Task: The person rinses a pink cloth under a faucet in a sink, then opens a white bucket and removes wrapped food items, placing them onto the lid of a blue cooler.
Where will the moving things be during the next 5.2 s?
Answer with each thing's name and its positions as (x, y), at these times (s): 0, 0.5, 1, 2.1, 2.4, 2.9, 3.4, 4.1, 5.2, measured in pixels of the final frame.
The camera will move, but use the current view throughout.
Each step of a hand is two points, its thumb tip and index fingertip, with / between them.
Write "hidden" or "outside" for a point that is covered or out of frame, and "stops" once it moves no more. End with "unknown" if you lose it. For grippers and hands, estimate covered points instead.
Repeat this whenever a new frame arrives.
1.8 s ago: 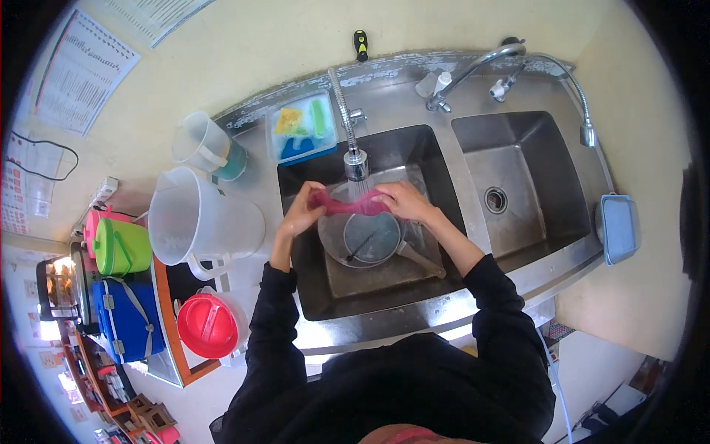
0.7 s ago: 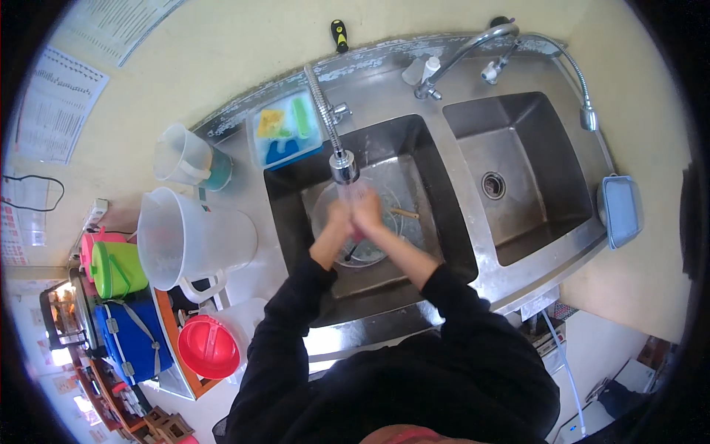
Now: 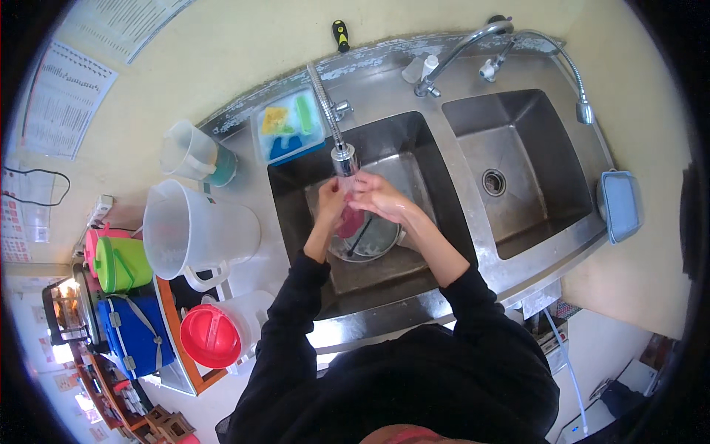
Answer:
pink cloth: (348, 216) (340, 196) (373, 192) (364, 204) (364, 205) (361, 198) (352, 202) (366, 199) (380, 217)
left hand: (347, 182)/(351, 178) (302, 158)/(314, 162) (351, 194)/(356, 192) (360, 215)/(362, 205) (371, 216)/(363, 220) (347, 190)/(353, 190) (339, 187)/(346, 183) (334, 189)/(322, 187) (361, 192)/(371, 196)
right hand: (354, 197)/(346, 184) (359, 226)/(357, 209) (363, 172)/(347, 187) (371, 206)/(373, 203) (366, 198)/(369, 195) (362, 195)/(368, 185) (359, 198)/(353, 177) (376, 157)/(381, 158) (363, 169)/(362, 181)

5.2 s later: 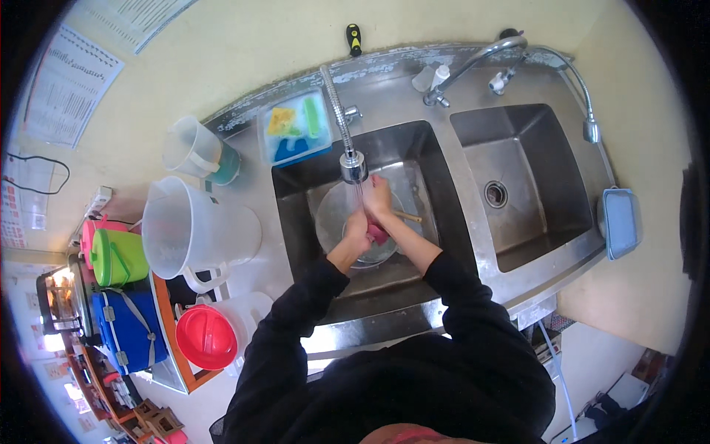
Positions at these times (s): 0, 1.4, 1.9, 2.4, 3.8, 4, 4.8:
pink cloth: (374, 225) (352, 202) (371, 218) (349, 209) (358, 205) (357, 224) (355, 208)
left hand: (356, 200)/(366, 204) (320, 196)/(321, 193) (353, 188)/(361, 189) (331, 182)/(340, 180) (332, 214)/(330, 194) (348, 215)/(357, 197) (365, 215)/(365, 214)
right hand: (358, 178)/(357, 189) (363, 188)/(366, 189) (359, 170)/(359, 179) (353, 176)/(349, 174) (355, 190)/(344, 195) (348, 208)/(345, 220) (355, 199)/(351, 190)

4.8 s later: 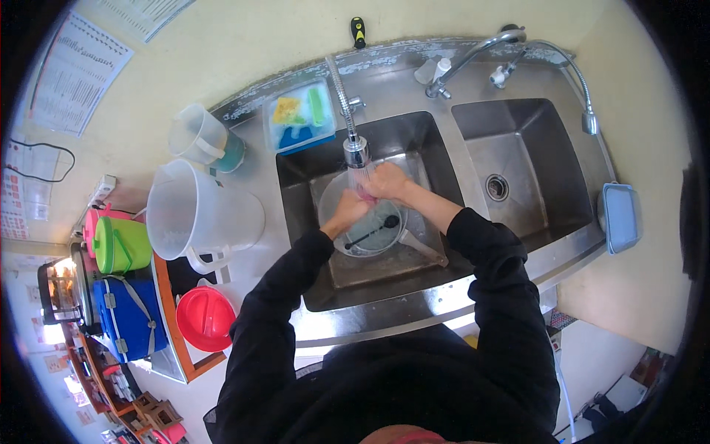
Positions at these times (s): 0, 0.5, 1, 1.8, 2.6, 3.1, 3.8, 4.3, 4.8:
pink cloth: (364, 193) (350, 195) (363, 193) (371, 204) (352, 227) (355, 224) (346, 251) (365, 214) (373, 219)
left hand: (374, 201)/(373, 200) (360, 207)/(354, 207) (347, 172)/(364, 172) (349, 176)/(362, 179) (350, 197)/(354, 182) (357, 195)/(353, 206) (310, 228)/(319, 230) (310, 214)/(320, 226) (381, 247)/(377, 226)
right hand: (365, 184)/(360, 175) (356, 196)/(358, 184) (365, 198)/(358, 199) (358, 89)/(358, 87) (352, 235)/(338, 239) (344, 240)/(347, 229) (345, 253)/(349, 247) (344, 234)/(338, 221) (377, 227)/(379, 220)

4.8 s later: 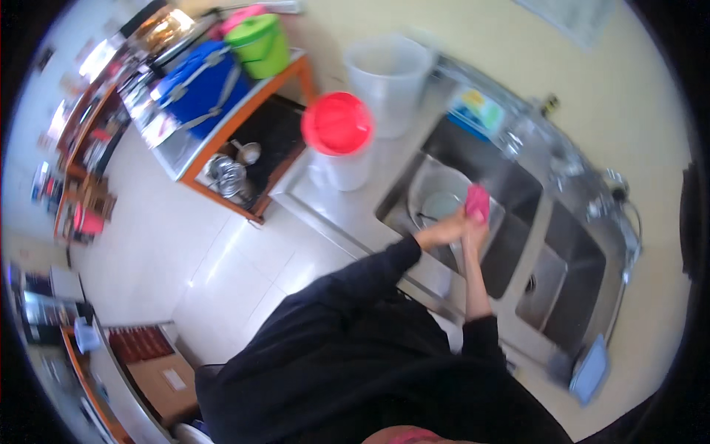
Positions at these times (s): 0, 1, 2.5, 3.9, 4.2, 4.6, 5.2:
pink cloth: (477, 203) (153, 248) (117, 153) (142, 109) stops
left hand: (480, 216)/(477, 209) (156, 241)/(155, 241) (119, 165)/(121, 153) (145, 113)/(149, 105) (134, 151)/(137, 152) (142, 169)/(146, 172) (144, 71)/(146, 65)
right hand: (469, 213)/(471, 212) (177, 232)/(163, 216) (120, 145)/(122, 144) (133, 137)/(135, 139) (143, 184)/(144, 188) (162, 208)/(165, 216) (150, 93)/(152, 93)

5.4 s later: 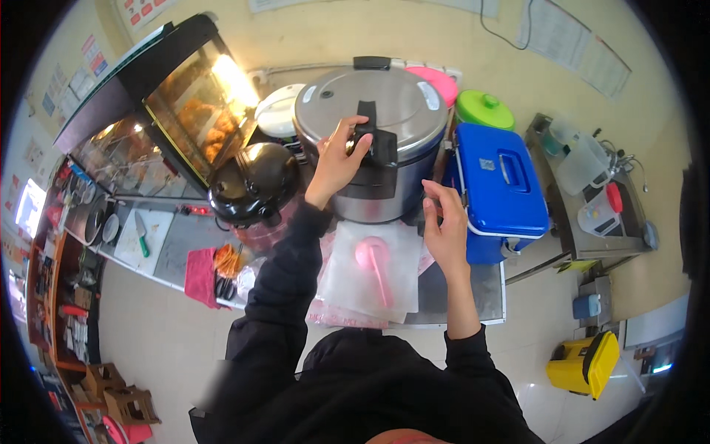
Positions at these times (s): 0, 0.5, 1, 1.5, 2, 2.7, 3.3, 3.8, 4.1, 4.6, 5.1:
green round lid: (485, 110) (485, 110) (485, 110) (485, 110) (485, 110) (485, 110) (465, 78) (399, 83) stops
left hand: (367, 139)/(362, 123) (372, 134)/(367, 127) (370, 130)/(360, 107) (374, 149)/(366, 123) (354, 138)/(335, 116) (326, 135)/(304, 136) (338, 150)/(309, 153) (430, 327)/(396, 348) (483, 325)/(478, 336) (487, 289)/(480, 300) (510, 291)/(505, 301)
right hand: (429, 200)/(429, 187) (463, 211)/(468, 195) (433, 171)/(435, 136) (484, 160)/(493, 133) (558, 236)/(565, 221) (526, 137)/(527, 122) (467, 67)/(462, 52) (449, 64)/(430, 38) (514, 129)/(513, 137) (521, 184)/(519, 188) (512, 148)/(510, 147)

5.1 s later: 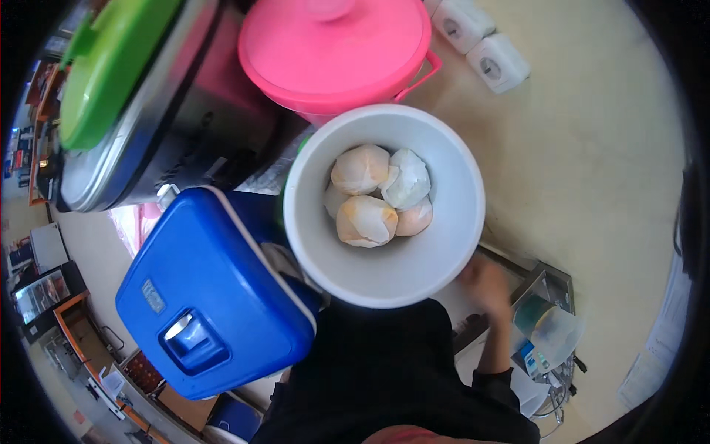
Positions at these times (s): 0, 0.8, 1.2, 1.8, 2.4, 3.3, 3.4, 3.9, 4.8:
paper-wrapped food ball: (366, 221) (366, 222) (366, 222) (372, 403) outside (160, 385) (157, 389) outside (186, 276)
paper-wrapped food ball: (361, 169) (361, 169) (361, 169) (361, 169) (361, 169) (373, 154) (374, 153) (381, 145) (302, 202)
left hand: (266, 345)/(261, 342) (276, 355)/(267, 353) (182, 411)/(172, 406) (351, 435)/(315, 358) outside (187, 394)/(143, 358) (183, 399)/(141, 363) outside (182, 276)/(178, 275)
right hand: (461, 271)/(466, 262) (364, 221)/(348, 205) (389, 231)/(369, 191) (378, 407)/outside outside (369, 157)/(366, 148) (375, 158)/(370, 146) (398, 166)/(394, 125) (304, 267)/(311, 168)

